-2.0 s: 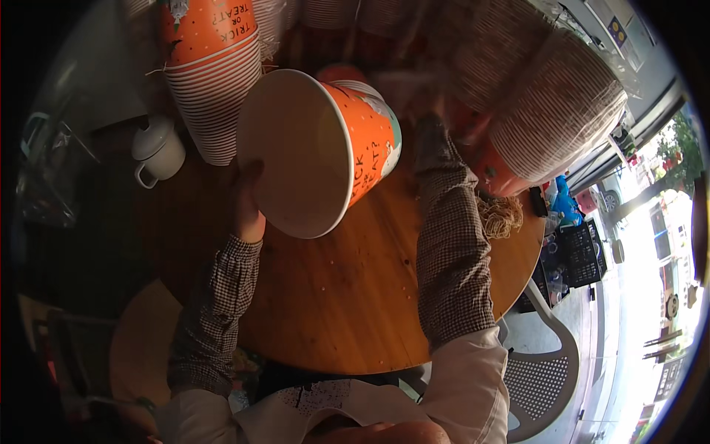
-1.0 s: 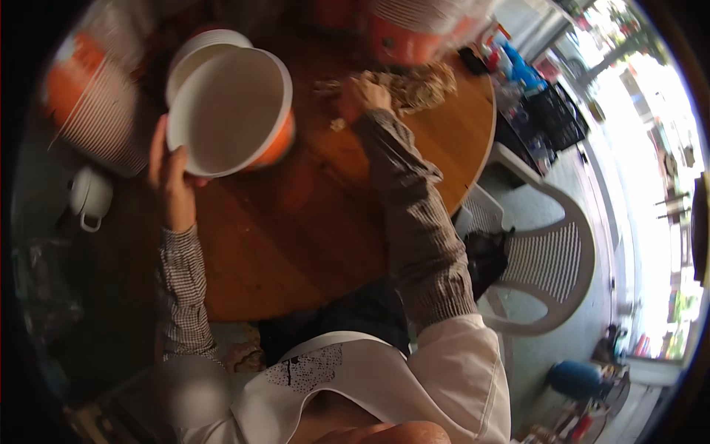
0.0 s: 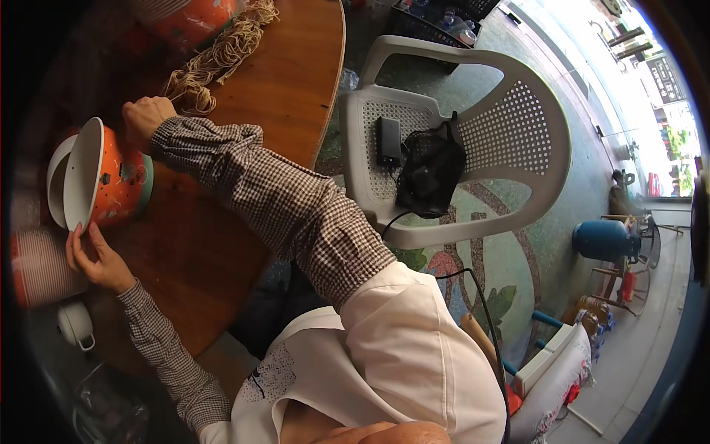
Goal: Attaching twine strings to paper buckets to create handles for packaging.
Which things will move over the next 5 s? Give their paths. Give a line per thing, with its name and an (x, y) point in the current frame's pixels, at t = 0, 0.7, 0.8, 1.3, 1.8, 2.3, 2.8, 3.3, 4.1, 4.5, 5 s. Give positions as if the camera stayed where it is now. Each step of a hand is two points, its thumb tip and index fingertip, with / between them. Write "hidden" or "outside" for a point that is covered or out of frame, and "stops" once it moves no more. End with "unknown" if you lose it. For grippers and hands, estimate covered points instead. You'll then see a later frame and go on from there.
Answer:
piece of twine: (169, 91) (142, 133) (136, 141) (141, 187) (161, 140) (152, 138) (153, 140) (153, 139) (165, 155) (142, 185) (132, 195)
left hand: (91, 222)/(79, 222) (90, 225)/(78, 225) (97, 225)/(89, 223) (137, 198)/(146, 204) (123, 209)/(132, 206) (118, 215)/(122, 209) (124, 215)/(123, 207) (120, 216)/(126, 209) (142, 204)/(147, 203) (137, 206)/(135, 207) (131, 209)/(125, 209)
right hand: (135, 127)/(138, 124) (136, 181)/(137, 181) (141, 183)/(142, 185) (145, 194)/(140, 194) (130, 210)/(128, 204) (125, 205)/(122, 200) (128, 203)/(124, 200) (126, 204)/(123, 202) (197, 70)/(195, 69) (143, 193)/(138, 189) (139, 194)/(134, 187)

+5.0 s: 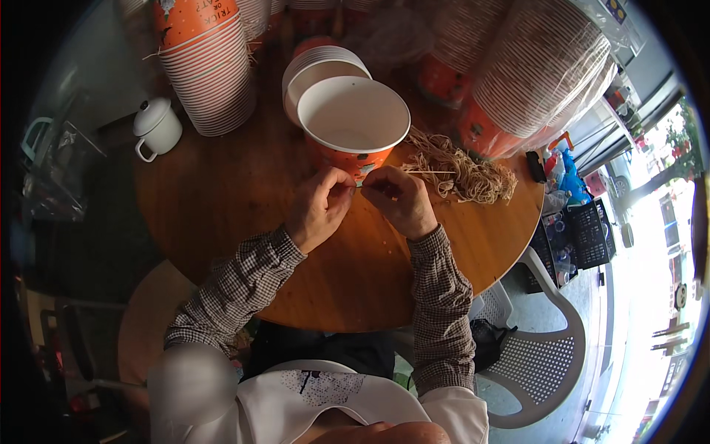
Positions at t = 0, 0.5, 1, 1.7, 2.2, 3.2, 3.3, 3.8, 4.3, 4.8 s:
orange Halloween paper bucket: (354, 125) (354, 125) (334, 149) (332, 153) (292, 154) (279, 164) (282, 164) (287, 167) (283, 163) (282, 161)
piece of twine: (364, 184) (420, 173) (422, 189) (419, 191) (360, 177) (360, 202) (364, 202) (365, 209) (368, 216) (341, 206)
left hand: (351, 188)/(349, 182) (342, 170)/(348, 152) (344, 180)/(356, 165) (347, 192)/(357, 177) (289, 182)/(287, 175) (294, 198)/(287, 196) (294, 196)/(286, 195) (281, 158)/(284, 161) (280, 156)/(284, 155) (326, 173)/(328, 174)
right hand: (368, 191)/(370, 181) (370, 181)/(373, 177) (375, 188)/(371, 186) (362, 196)/(362, 195) (428, 174)/(428, 175) (307, 224)/(313, 218) (308, 222)/(314, 215) (314, 228)/(321, 225) (315, 223)/(320, 215) (364, 209)/(364, 199)

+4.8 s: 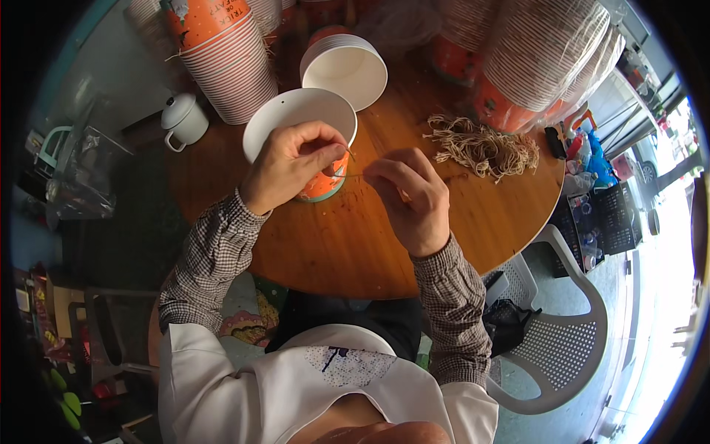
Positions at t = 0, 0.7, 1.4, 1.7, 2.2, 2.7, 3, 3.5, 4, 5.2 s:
orange Halloween paper bucket: (302, 140) (304, 138) (305, 140) (313, 143) stops
piece of twine: (355, 175) (357, 173) (362, 155) (379, 165) (380, 162) (370, 176) (366, 177) (358, 165) (360, 162) (367, 173)
left hand: (340, 147)/(343, 148) (349, 155)/(351, 159) (342, 157)/(344, 152) (356, 161)/(356, 154) (347, 158)/(348, 157) (353, 146)/(354, 146) (352, 143)/(354, 150) (350, 147)/(352, 149) (347, 147)/(346, 142) (352, 155)/(358, 152)
right hand: (376, 177)/(374, 168) (363, 158)/(361, 144) (374, 150)/(375, 146) (381, 141)/(383, 134) (385, 147)/(387, 138) (361, 155)/(359, 145) (359, 144)/(361, 135) (354, 157)/(353, 158) (362, 158)/(363, 159) (378, 151)/(377, 144)

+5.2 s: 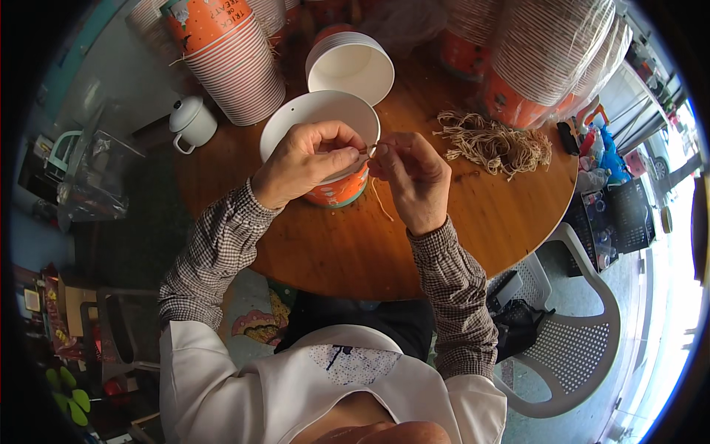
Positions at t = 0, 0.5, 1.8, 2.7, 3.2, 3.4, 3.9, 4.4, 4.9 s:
orange Halloween paper bucket: (322, 144) (322, 143) (320, 143) (334, 139) (342, 148) stops
piece of twine: (373, 172) (386, 166) (402, 134) (408, 176) (401, 165) (403, 152) (404, 179) (402, 189) (391, 180)
left hand: (357, 154)/(363, 150) (347, 160)/(344, 156) (353, 169)/(344, 169) (276, 156)/(287, 155) (341, 139)/(356, 130) (354, 125)/(381, 158) (396, 157)/(384, 157) (392, 168)/(387, 189) (389, 173)/(374, 172)
right hand: (384, 149)/(382, 142) (400, 150)/(403, 148) (450, 134)/(446, 112) (459, 166)/(468, 165) (494, 131)/(469, 128) (485, 128)/(461, 125) (440, 159)/(434, 157) (455, 160)/(448, 158) (402, 194)/(402, 183)

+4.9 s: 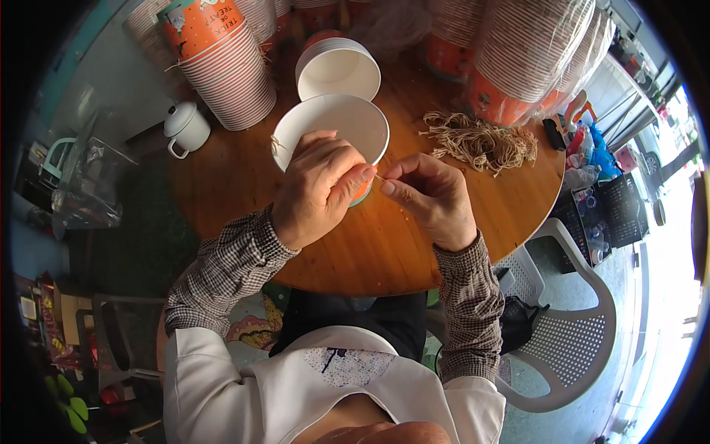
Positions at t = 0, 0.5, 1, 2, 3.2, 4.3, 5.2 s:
piece of twine: (377, 175) (367, 170) (345, 138) (352, 151) (346, 156) (344, 149) (357, 133)
left hand: (374, 168)/(361, 167) (381, 178)/(364, 161) (311, 196)/(314, 184) (350, 195)/(365, 170) (352, 195)/(362, 173) (380, 191)/(380, 183) (356, 182)/(364, 164)
right hand: (387, 187)/(388, 177) (417, 150)/(416, 152) (477, 138)/(470, 139) (384, 201)/(382, 196) (380, 197)/(379, 194) (387, 196)/(390, 191) (381, 181)/(379, 180)

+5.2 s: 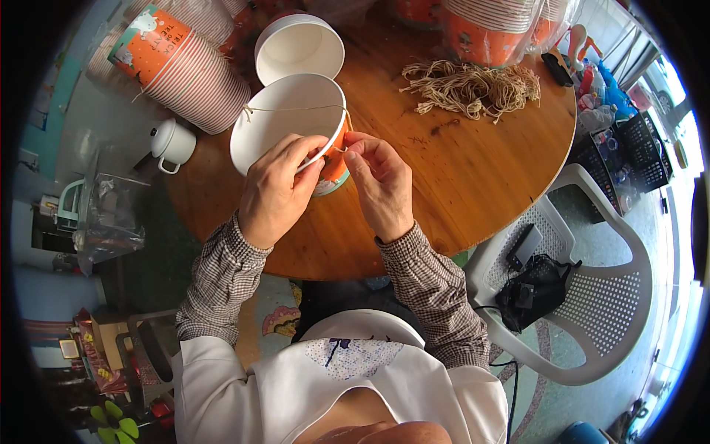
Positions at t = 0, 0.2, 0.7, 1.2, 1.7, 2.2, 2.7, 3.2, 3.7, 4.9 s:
orange Halloween paper bucket: (292, 131) (291, 132) (296, 135) (301, 131) (291, 112) (291, 112) (289, 105) (279, 101) (280, 100) (295, 116)
piece of twine: (316, 108) (316, 109) (317, 117) (310, 118) (304, 96) (301, 87) (306, 92) (305, 113) (304, 111) (299, 105)
left hand: (320, 161)/(323, 139) (320, 164)/(323, 141) (324, 167)/(321, 158) (309, 160)/(302, 155) (286, 118)/(280, 103) (295, 111)/(296, 107) (311, 136)/(309, 135) (288, 117)/(289, 119) (289, 116)/(289, 118) (286, 130)/(286, 105)
right hand: (351, 153)/(351, 152) (348, 154)/(350, 152) (335, 175)/(344, 165) (334, 119)/(330, 104) (310, 103)/(309, 92) (316, 97)/(311, 76) (327, 95)/(316, 74) (321, 128)/(323, 108) (320, 110)/(322, 102) (303, 127)/(297, 115)

